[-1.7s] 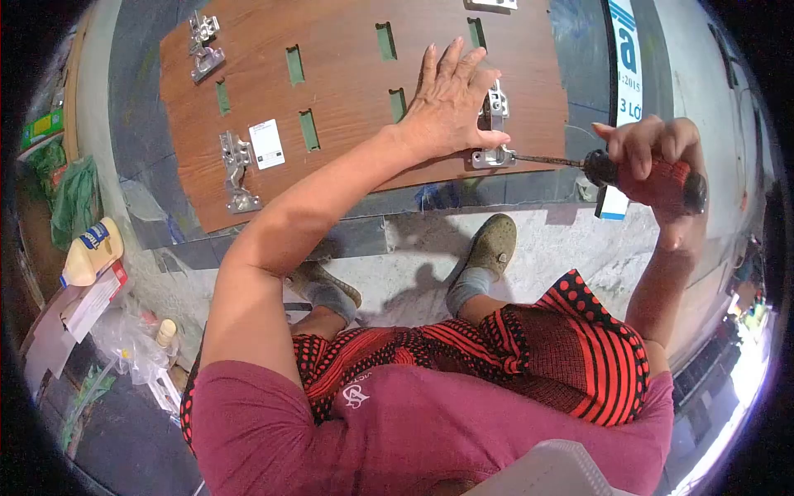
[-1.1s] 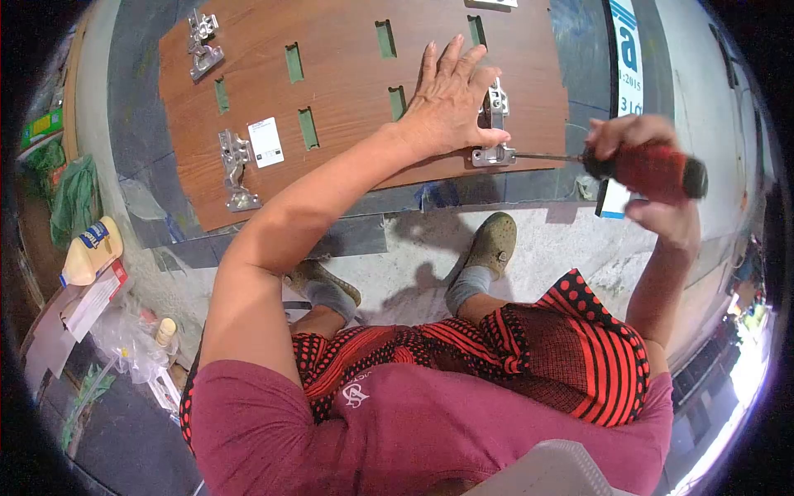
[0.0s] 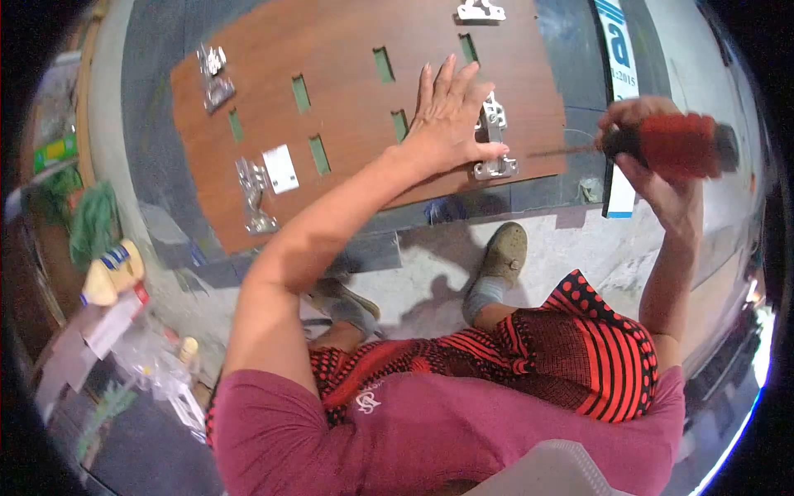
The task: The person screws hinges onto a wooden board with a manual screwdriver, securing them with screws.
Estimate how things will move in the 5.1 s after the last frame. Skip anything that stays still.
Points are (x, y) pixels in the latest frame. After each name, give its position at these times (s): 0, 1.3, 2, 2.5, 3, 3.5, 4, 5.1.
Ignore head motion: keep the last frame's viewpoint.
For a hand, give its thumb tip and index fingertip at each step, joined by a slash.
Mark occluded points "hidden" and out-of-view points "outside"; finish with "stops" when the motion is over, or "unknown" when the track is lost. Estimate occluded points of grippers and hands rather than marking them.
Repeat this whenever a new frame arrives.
red and black screwdriver: (639, 144) (597, 142) (600, 124) (612, 129) (594, 128) (605, 116) (613, 107) (617, 111)
left hand: (500, 154)/(489, 87) (464, 176)/(488, 113) unknown
right hand: (613, 160)/(622, 113) (575, 166)/(581, 131) (570, 144)/(584, 104) (581, 148)/(596, 108) (562, 149)/(574, 112) (568, 136)/(580, 104) (589, 126)/(599, 63) (628, 147)/(639, 72)

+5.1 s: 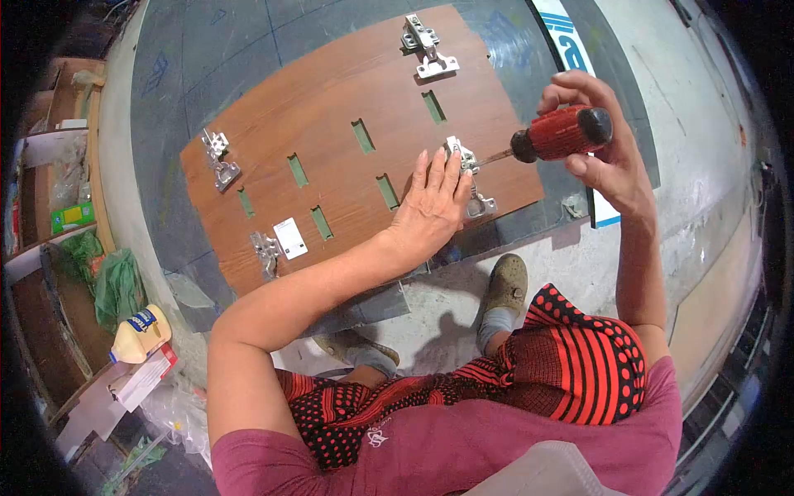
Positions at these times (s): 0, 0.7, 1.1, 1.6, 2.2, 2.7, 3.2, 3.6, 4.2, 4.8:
red and black screwdriver: (543, 140) (542, 153) (543, 160) (525, 156) (512, 154) (516, 158) (515, 156) (515, 149) (512, 172) (522, 167)
right hand: (558, 169)/(558, 94) (546, 187)/(544, 119) (537, 200)/(531, 145) (511, 179)/(516, 133) (510, 172)/(507, 99) (528, 196)/(526, 125) (532, 185)/(529, 110) (542, 189)/(538, 100) (532, 223)/(519, 122) (530, 200)/(511, 112)

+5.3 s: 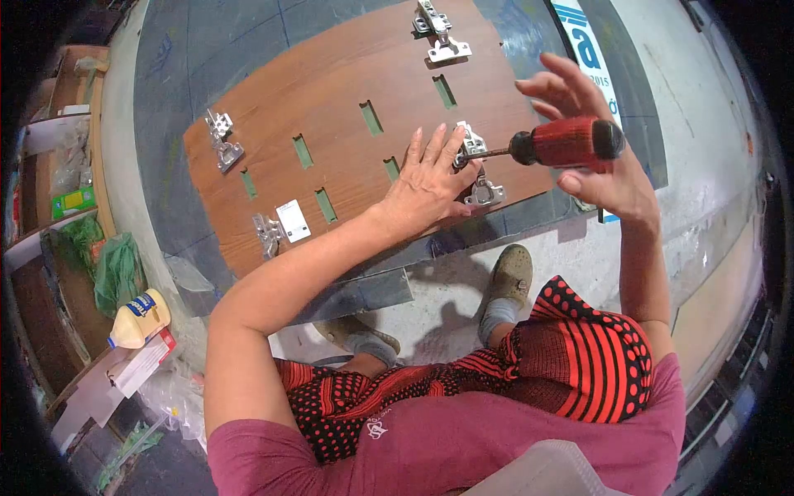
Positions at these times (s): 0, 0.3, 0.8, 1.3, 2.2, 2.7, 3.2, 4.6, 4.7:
red and black screwdriver: (545, 145) (544, 142) (613, 75) (592, 22) outside outside outside outside outside
left hand: (468, 210)/(475, 161) (470, 209)/(477, 161) (474, 204)/(474, 154) (460, 57)/(442, 25) stops
right hand: (554, 174)/(553, 67) (538, 188)/(528, 98) (655, 69)/(633, 37) (616, 16)/outside outside outside outside (531, 1)/outside (526, 4)/outside

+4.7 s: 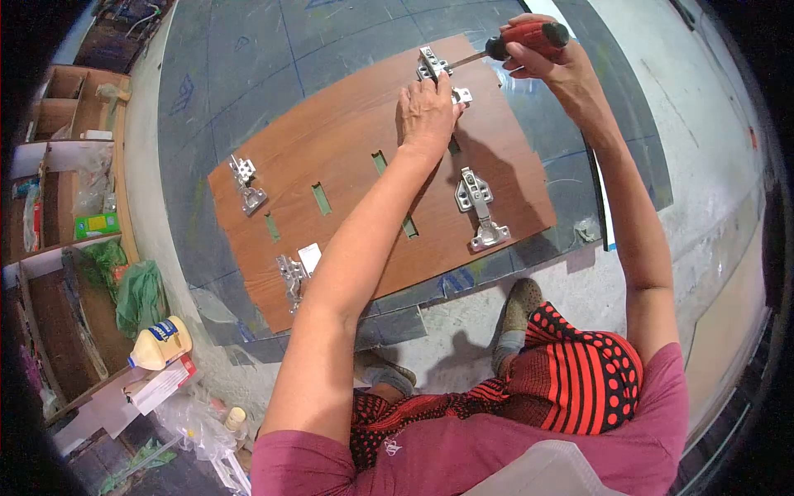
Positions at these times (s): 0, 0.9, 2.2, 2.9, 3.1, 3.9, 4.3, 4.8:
red and black screwdriver: (507, 45) (470, 40) (487, 46) stops
right hand: (513, 52)/(505, 28) (487, 53)/(481, 12) (487, 53)/(494, 15) (474, 70)/(479, 36) (480, 62)/(485, 32) (484, 64)/(484, 39) (487, 64)/(488, 30) (485, 66)/(487, 38)

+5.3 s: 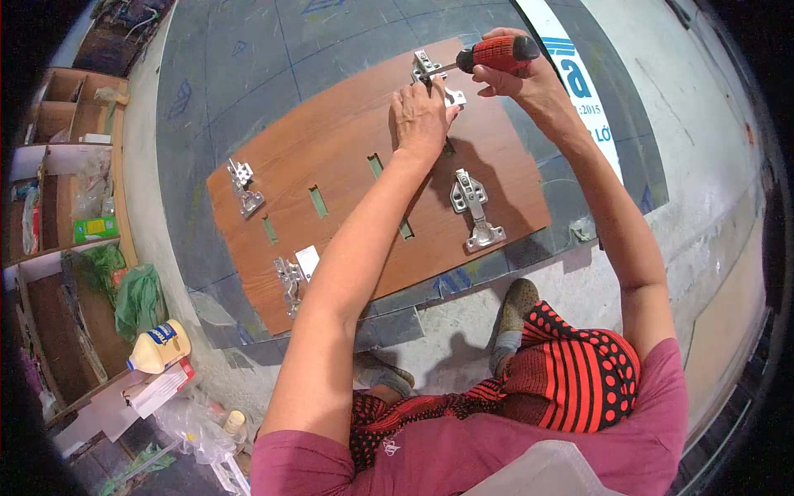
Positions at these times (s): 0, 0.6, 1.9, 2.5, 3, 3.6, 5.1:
red and black screwdriver: (479, 58) (480, 60) (475, 65) (479, 64) (480, 61) (481, 63) (197, 160)
left hand: (456, 111)/(437, 81) (456, 110)/(436, 79) (455, 110)/(437, 79) (456, 109)/(436, 79) (455, 110)/(436, 79) (455, 108)/(436, 77) (241, 198)/(214, 147)
right hand: (476, 70)/(481, 41) (479, 75)/(476, 38) (472, 81)/(479, 48) (477, 79)/(479, 50) (487, 80)/(478, 38) (484, 76)/(487, 41) (189, 169)/(189, 134)

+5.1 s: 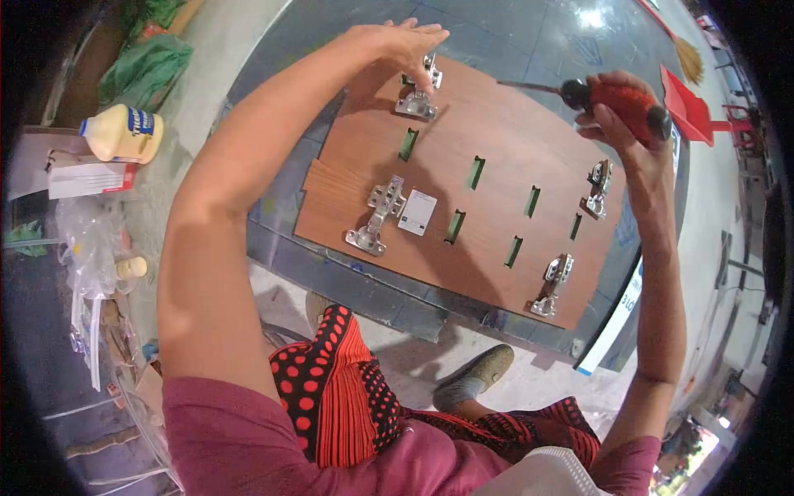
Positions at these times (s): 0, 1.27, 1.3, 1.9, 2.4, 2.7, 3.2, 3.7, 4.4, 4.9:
red and black screwdriver: (589, 99) (523, 78) (521, 78) (520, 73) (560, 87) (565, 106) (545, 95) (536, 77) (546, 84) (537, 84)
left hand: (420, 95)/(444, 33) (454, 120)/(469, 67) (454, 120)/(469, 67) (448, 126)/(466, 72) stops
right hand: (598, 106)/(599, 76) (520, 71)/(527, 56) (518, 70)/(524, 56) (530, 84)/(551, 57) (576, 65)/(593, 66) (591, 83)/(603, 104) (585, 80)/(598, 93) (581, 73)/(587, 60) (584, 65)/(578, 59) (576, 86)/(582, 70)

